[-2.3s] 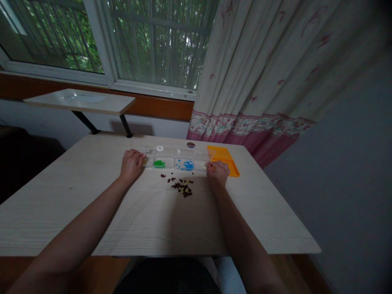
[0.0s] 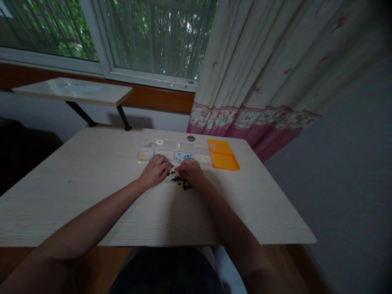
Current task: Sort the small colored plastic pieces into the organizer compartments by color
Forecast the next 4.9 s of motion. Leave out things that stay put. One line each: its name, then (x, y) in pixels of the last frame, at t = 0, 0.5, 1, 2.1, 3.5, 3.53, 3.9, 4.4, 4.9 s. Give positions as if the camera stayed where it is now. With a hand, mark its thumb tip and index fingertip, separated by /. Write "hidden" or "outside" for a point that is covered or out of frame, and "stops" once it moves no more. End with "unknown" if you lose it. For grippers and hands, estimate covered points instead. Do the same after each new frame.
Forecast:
small yellow plastic piece: hidden hidden hidden (172, 171) (146, 152) (146, 152) (145, 152) hidden hidden
small cream plastic piece: hidden hidden hidden (184, 174) (206, 156) (207, 156) (208, 157) hidden hidden
left hand: (170, 169)/(174, 167) (171, 172)/(175, 170) (171, 171)/(175, 169) (173, 172)/(173, 171) (147, 152)/(147, 152) (146, 151)/(146, 152) (145, 151)/(145, 152) (146, 151)/(145, 152) (159, 159)/(160, 158)
right hand: (179, 170)/(176, 170) (187, 171)/(186, 171) (188, 174)/(186, 174) (187, 175)/(185, 175) (209, 156)/(208, 157) (210, 156)/(209, 157) (212, 156)/(211, 157) (210, 156)/(209, 156) (200, 159)/(199, 159)

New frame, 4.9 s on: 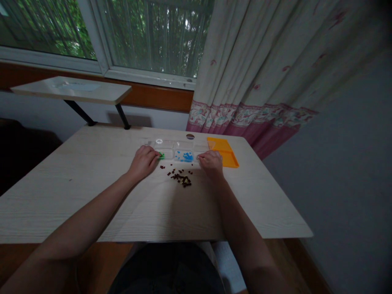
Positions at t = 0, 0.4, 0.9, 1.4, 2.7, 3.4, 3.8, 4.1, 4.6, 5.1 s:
left hand: (158, 157)/(160, 156) (171, 169)/(176, 167) (171, 170)/(174, 169) (172, 172)/(176, 169) (171, 169)/(174, 167) (169, 169)/(171, 168) (171, 170)/(174, 169) (172, 172)/(174, 171) (173, 171)/(172, 171) (170, 166)/(168, 166)
right hand: (199, 157)/(199, 157) (186, 168)/(185, 169) (185, 171)/(183, 172) (182, 171)/(182, 171) (178, 171)/(176, 170) (177, 172)/(176, 172) (178, 170)/(178, 170) (179, 169)/(178, 168) (177, 169)/(177, 170) (185, 162)/(187, 162)

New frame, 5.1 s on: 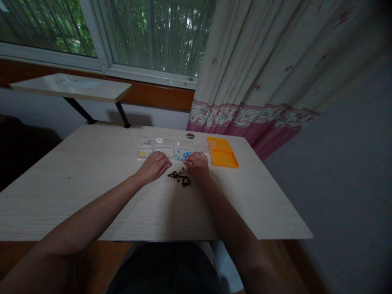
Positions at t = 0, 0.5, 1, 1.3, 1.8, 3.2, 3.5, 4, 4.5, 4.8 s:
small yellow plastic piece: (171, 165) (145, 147) (141, 150) hidden hidden hidden hidden hidden hidden hidden
small cream plastic piece: (183, 162) (206, 154) (207, 155) hidden hidden hidden hidden hidden hidden hidden
small cream plastic piece: hidden hidden hidden hidden hidden hidden hidden hidden (186, 172) (192, 161)
left hand: (170, 166)/(168, 165) (145, 148)/(145, 149) (141, 145)/(139, 146) (140, 145)/(139, 147) (138, 145)/(138, 146) (176, 179)/(178, 177) (177, 180)/(178, 176) (179, 183)/(180, 177) (181, 186)/(181, 182) (182, 184)/(181, 182)
right hand: (184, 161)/(186, 162) (209, 153)/(209, 155) (210, 154)/(209, 154) (210, 154)/(209, 154) (210, 154)/(209, 153) (189, 173)/(186, 174) (189, 174)/(186, 175) (189, 174)/(186, 175) (189, 171)/(186, 173) (193, 160)/(192, 161)

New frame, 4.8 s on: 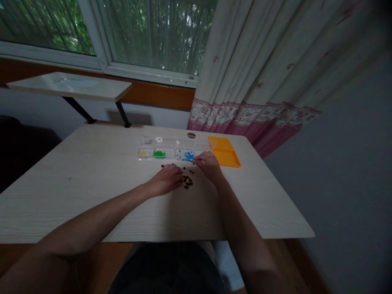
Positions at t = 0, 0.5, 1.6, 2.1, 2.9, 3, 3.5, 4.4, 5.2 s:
small cream plastic piece: (193, 161) (205, 153) hidden hidden hidden hidden hidden hidden hidden
small cream plastic piece: hidden hidden (174, 165) (177, 164) (204, 151) (205, 151) hidden hidden hidden
left hand: (183, 184)/(182, 182) (180, 176)/(179, 174) (174, 165)/(173, 167) (174, 164)/(175, 166) (180, 184)/(183, 179) (181, 185)/(183, 180) (180, 184)/(180, 181) (174, 164)/(171, 169) (171, 161)/(169, 168)
right hand: (194, 160)/(194, 161) (207, 153)/(206, 154) (177, 167)/(176, 165) (180, 165)/(178, 166) (207, 151)/(205, 150) (207, 152)/(205, 151) (205, 153)/(204, 153) (185, 161)/(183, 160) (174, 170)/(171, 168)

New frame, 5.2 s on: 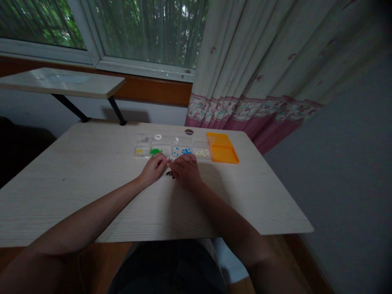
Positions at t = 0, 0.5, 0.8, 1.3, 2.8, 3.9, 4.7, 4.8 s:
small cream plastic piece: (168, 163) (189, 152) (203, 149) hidden hidden hidden hidden hidden
small cream plastic piece: hidden hidden hidden hidden (169, 161) (199, 149) hidden hidden
left hand: (168, 158)/(166, 165) (171, 162)/(173, 164) (174, 166)/(176, 166) (177, 178)/(179, 175) (170, 160)/(167, 165) (175, 172)/(179, 171) (178, 179)/(183, 175) (177, 177)/(181, 173)
right hand: (172, 168)/(168, 165) (191, 152)/(189, 153) (205, 149)/(204, 149) (205, 150)/(202, 149) (172, 165)/(172, 164) (201, 148)/(199, 148) (195, 150)/(194, 149) (194, 151)/(193, 150)

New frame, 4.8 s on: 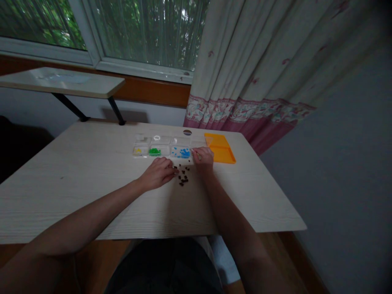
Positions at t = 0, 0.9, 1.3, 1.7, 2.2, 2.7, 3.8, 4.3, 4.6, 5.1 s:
small cream plastic piece: hidden hidden hidden (169, 160) (167, 159) (169, 159) (198, 149) hidden hidden hidden
left hand: (175, 176)/(179, 172) (175, 173)/(176, 172) (175, 172)/(175, 171) (168, 160)/(169, 162) (167, 158)/(166, 162) (168, 158)/(169, 162) (170, 161)/(173, 158) (178, 179)/(181, 173) (179, 187)/(185, 182) (178, 180)/(179, 176)
right hand: (192, 151)/(191, 150) (184, 157)/(183, 156) (181, 158)/(180, 159) (175, 162)/(172, 159) (170, 163)/(167, 159) (172, 162)/(171, 160) (202, 148)/(200, 148) (201, 148)/(199, 147) (195, 150)/(193, 150) (187, 174)/(182, 173)

